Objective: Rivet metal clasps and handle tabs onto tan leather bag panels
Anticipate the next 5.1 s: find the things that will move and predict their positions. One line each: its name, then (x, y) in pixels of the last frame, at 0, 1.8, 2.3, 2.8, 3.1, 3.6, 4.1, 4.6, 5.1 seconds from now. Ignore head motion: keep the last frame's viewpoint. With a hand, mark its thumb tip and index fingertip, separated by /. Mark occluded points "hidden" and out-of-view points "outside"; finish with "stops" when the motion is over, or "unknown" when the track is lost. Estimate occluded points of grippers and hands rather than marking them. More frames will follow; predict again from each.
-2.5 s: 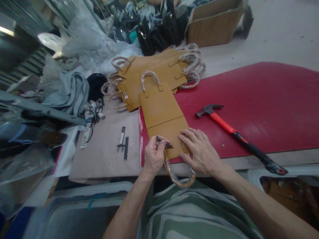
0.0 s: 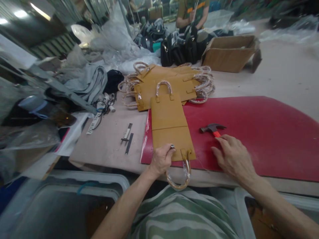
red and black claw hammer: (224, 145) hidden (231, 153) stops
tan leather bag panel with handles: (170, 127) (166, 151) hidden hidden hidden hidden hidden hidden hidden
tan leather bag panel with handles: (167, 86) (167, 86) (167, 86) (167, 86) (167, 86) (159, 95) (173, 122) (178, 126) (180, 125)
thin round metal punch: (172, 147) (138, 135) stops
left hand: (173, 149)/(175, 151) (143, 152)/(150, 144) unknown

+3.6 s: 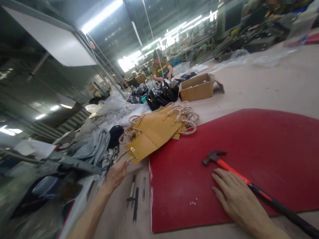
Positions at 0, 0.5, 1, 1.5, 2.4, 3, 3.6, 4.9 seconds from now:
tan leather bag panel with handles: (153, 136) (174, 160) (180, 163) (180, 161) (178, 164) stops
metal punch with crossbar: (132, 191) (132, 191) (132, 191) (132, 191) (126, 188) (156, 193) (160, 194) (169, 194)
left hand: (127, 163)/(128, 166) (209, 230)/(210, 232) outside (183, 219)/(184, 217) (134, 192)/(130, 194) (163, 195)/(164, 192) (168, 196)/(168, 194) (174, 200)/(175, 196)
right hand: (215, 187)/(213, 175) (214, 189)/(211, 178) (202, 203)/(196, 187) (190, 204)/(183, 191) (190, 207)/(184, 192) (189, 208)/(184, 191) (189, 207)/(184, 193) (212, 184)/(210, 174)

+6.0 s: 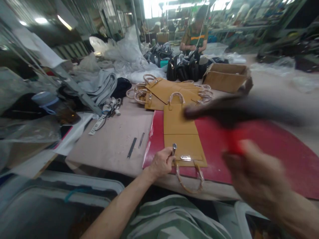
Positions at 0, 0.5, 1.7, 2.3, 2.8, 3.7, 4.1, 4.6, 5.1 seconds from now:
metal punch with crossbar: (174, 149) (171, 152) (179, 144) (187, 148) (189, 148) (192, 152) (191, 151) (192, 150) (193, 153)
left hand: (172, 158)/(175, 156) (171, 157)/(174, 155) (187, 150)/(186, 148) (195, 153)/(194, 152) (195, 154)/(195, 152) (197, 157)/(200, 155) (196, 155)/(198, 154) (196, 156)/(198, 153) (198, 158)/(200, 155)

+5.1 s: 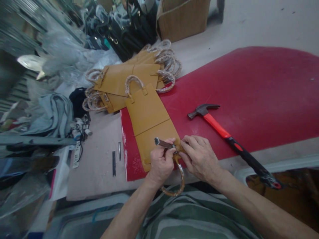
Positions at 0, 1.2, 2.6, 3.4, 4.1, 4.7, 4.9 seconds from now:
metal punch with crossbar: (165, 145) (162, 144) (164, 146) (161, 142) (169, 150) stops
right hand: (182, 151)/(179, 146) (182, 152)/(180, 148) (188, 156)/(181, 155) (189, 157)/(178, 156) (194, 165)/(183, 157) (225, 145)/(224, 136) (226, 143)/(226, 137)

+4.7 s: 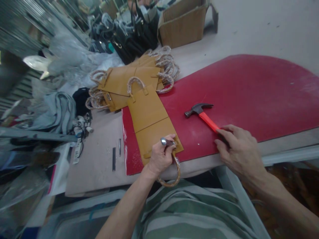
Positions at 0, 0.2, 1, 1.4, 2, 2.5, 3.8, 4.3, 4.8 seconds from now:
red and black claw hammer: (221, 135) (222, 136) (239, 151) (223, 140) (212, 133) stops
metal punch with crossbar: (168, 143) (167, 141) (172, 139) (173, 137) (169, 137) (101, 141) (102, 153) stops
left hand: (172, 145)/(174, 142) (172, 144)/(173, 142) (173, 145)/(176, 143) (174, 145)/(176, 143) (171, 141)/(174, 140) (110, 145)/(111, 149) (146, 163)/(150, 162) (139, 162)/(146, 156) (115, 160)/(114, 161)
right hand: (217, 139)/(217, 132) (218, 138)/(219, 133) (225, 162)/(243, 164) unknown

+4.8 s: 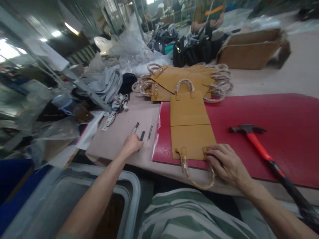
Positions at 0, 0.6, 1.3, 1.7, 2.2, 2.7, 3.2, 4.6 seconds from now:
flat black chisel: (142, 137) (141, 139) (159, 140) (158, 141) (169, 144) (183, 147) (185, 149) (187, 148)
left hand: (142, 143)/(140, 144) (145, 142)/(143, 140) (165, 141)/(162, 137) (164, 145)/(164, 141) (175, 148)/(175, 144) (189, 150)/(189, 146) (191, 151)/(190, 148) (193, 150)/(191, 148)

